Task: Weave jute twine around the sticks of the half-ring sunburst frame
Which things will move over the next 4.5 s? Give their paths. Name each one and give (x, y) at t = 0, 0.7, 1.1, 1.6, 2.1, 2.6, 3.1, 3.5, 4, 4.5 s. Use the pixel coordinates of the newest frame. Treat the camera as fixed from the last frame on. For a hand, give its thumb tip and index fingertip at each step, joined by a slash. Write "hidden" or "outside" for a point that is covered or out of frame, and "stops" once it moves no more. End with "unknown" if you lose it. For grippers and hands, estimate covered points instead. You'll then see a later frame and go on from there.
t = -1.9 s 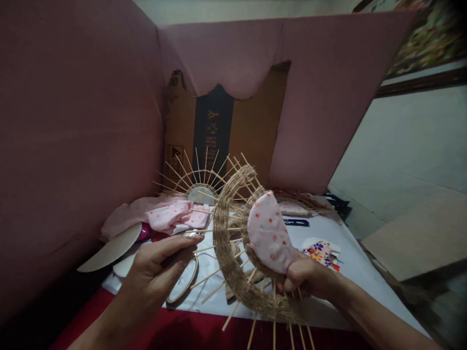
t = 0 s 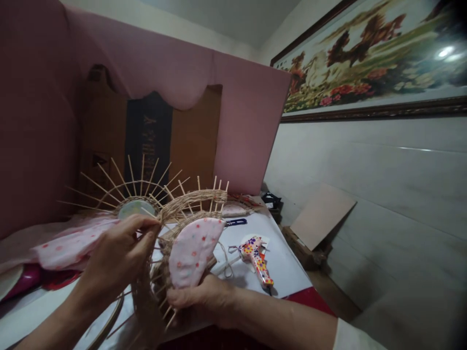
half-ring jute and stick frame with pink dotted fabric center: (179, 248) (176, 252) (180, 252) (180, 252) (181, 253) (178, 254) (176, 256) (176, 262) (175, 265) (171, 270)
left hand: (161, 227)/(162, 228) (146, 244)/(152, 234) (146, 245)/(153, 235) (142, 239)/(149, 234) (146, 245)/(152, 233) (149, 241)/(153, 234) (154, 236)/(158, 232) (153, 234)/(157, 234) (158, 237)/(159, 242) (163, 245)/(163, 251)
right hand: (167, 303)/(158, 293) (220, 217)/(218, 217) (224, 207)/(220, 204) (223, 208)/(221, 205) (224, 206)/(224, 204) (223, 205)/(214, 209) (201, 232)/(199, 234) (199, 234)/(202, 233) (200, 235)/(203, 234) (193, 240)/(196, 243)

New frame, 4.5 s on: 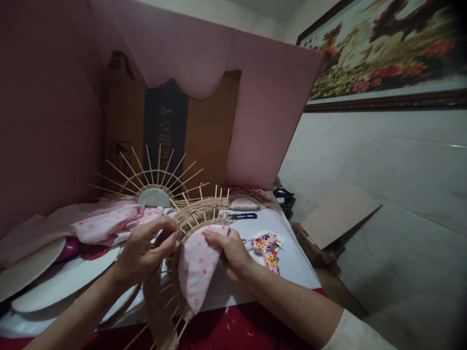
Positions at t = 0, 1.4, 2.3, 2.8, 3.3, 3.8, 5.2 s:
half-ring jute and stick frame with pink dotted fabric center: (184, 257) (193, 245) (193, 241) (193, 240) (191, 241) (192, 241) (189, 246)
floral-patterned hot glue gun: (267, 249) (267, 249) (267, 249) (268, 244) (278, 241) (293, 214) (254, 210)
left hand: (177, 233)/(177, 239) (198, 215)/(201, 206) (209, 202)/(207, 195) (210, 201)/(207, 194) (207, 199)/(203, 194) (206, 200)/(205, 193) (205, 200)/(206, 191)
right hand: (205, 232)/(207, 234) (217, 229)/(218, 223) (214, 228)/(213, 216) (265, 246)/(272, 240) (276, 244)/(275, 242) (289, 223)/(272, 226) (247, 225)/(250, 246)

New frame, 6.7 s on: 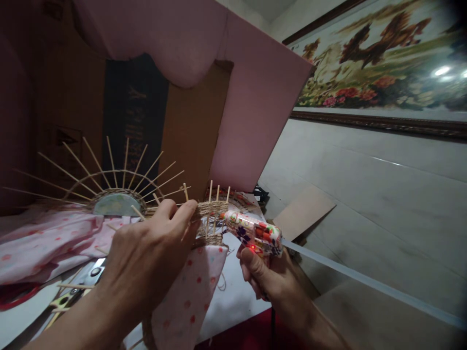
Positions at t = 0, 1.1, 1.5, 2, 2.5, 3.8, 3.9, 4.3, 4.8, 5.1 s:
half-ring jute and stick frame with pink dotted fabric center: (171, 284) (170, 279) (168, 281) (174, 275) (174, 276) (181, 278) stops
floral-patterned hot glue gun: (255, 235) (271, 252) (256, 253) hidden hidden hidden hidden hidden hidden hidden
left hand: (193, 221)/(194, 206) (190, 216)/(189, 208) (191, 219)/(188, 208) (192, 220)/(190, 207) (194, 221)/(191, 208) (205, 220)/(184, 215) (205, 220)/(183, 216) (206, 220)/(185, 217) stops
right hand: (243, 252)/(241, 267) (269, 254)/(271, 254) (258, 254)/(263, 249) (214, 227)/(215, 218) (217, 219)/(221, 223) (222, 214)/(227, 226) (221, 215)/(228, 226) (220, 214)/(228, 225) (221, 203)/(224, 225) (243, 197)/(226, 225)

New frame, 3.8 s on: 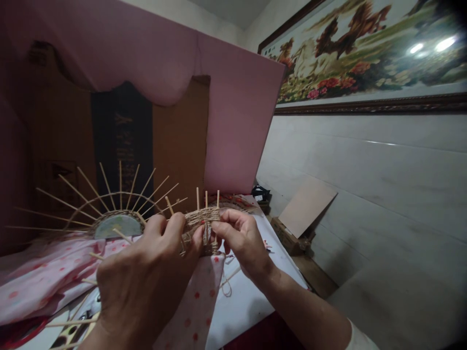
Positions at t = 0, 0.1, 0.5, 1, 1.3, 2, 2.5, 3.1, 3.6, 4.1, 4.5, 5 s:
right hand: (213, 223)/(220, 233) (213, 224)/(221, 234) (212, 223)/(221, 233) (209, 213)/(216, 233) (229, 205)/(219, 233) (224, 245)/(214, 221) (228, 228)/(218, 227) (248, 204)/(249, 205) (251, 210)/(253, 210) (237, 219)/(239, 223) (225, 217)/(226, 216) (223, 206)/(213, 220)

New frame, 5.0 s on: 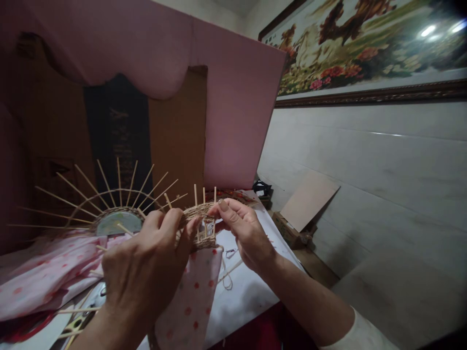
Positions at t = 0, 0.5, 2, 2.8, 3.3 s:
half-ring jute and stick frame with pink dotted fabric center: (177, 282) (175, 280) (180, 295) (178, 297) (176, 298)
left hand: (192, 220)/(177, 221) (180, 223)/(183, 202) (164, 242)/(172, 233) (161, 243)/(176, 229) (165, 241)/(176, 230)
right hand: (221, 201)/(212, 215) (229, 199)/(216, 210) (234, 203)/(226, 210) (182, 253)/(189, 257) (185, 247)/(193, 253)

